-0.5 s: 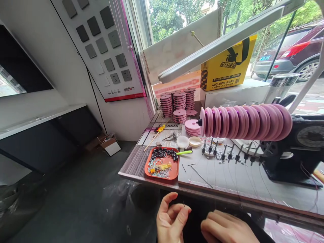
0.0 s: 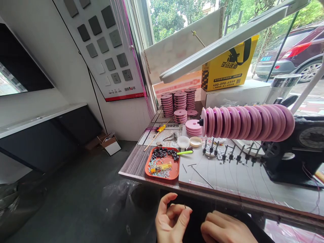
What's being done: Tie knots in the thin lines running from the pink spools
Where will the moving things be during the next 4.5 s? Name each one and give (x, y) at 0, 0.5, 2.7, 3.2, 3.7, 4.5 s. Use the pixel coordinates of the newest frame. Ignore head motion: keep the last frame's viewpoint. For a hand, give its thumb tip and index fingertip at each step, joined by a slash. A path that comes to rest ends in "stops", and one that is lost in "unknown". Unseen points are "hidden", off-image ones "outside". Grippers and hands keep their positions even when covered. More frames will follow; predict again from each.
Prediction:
pink-handled scissors: hidden hidden outside hidden hidden (231, 229)
thin line with small black pin: (185, 207) (191, 211) hidden (202, 210) (205, 215) (206, 217)

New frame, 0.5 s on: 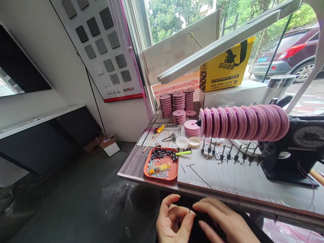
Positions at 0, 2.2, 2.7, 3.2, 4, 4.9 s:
pink-handled scissors: hidden outside hidden hidden (230, 228) (230, 228)
thin line with small black pin: (190, 211) hidden (200, 210) (203, 215) (204, 217) (205, 219)
right hand: (202, 218)/(191, 211) outside unknown

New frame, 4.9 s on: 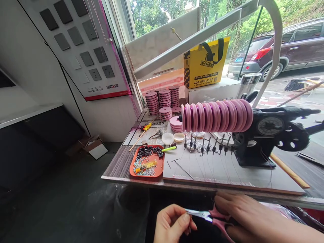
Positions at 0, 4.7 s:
pink-handled scissors: (211, 216) (304, 167)
thin line with small black pin: (187, 213) (183, 207)
left hand: (191, 212)/(191, 219) (183, 205)/(185, 211)
right hand: (227, 221)/(225, 225) (184, 220)/(183, 218)

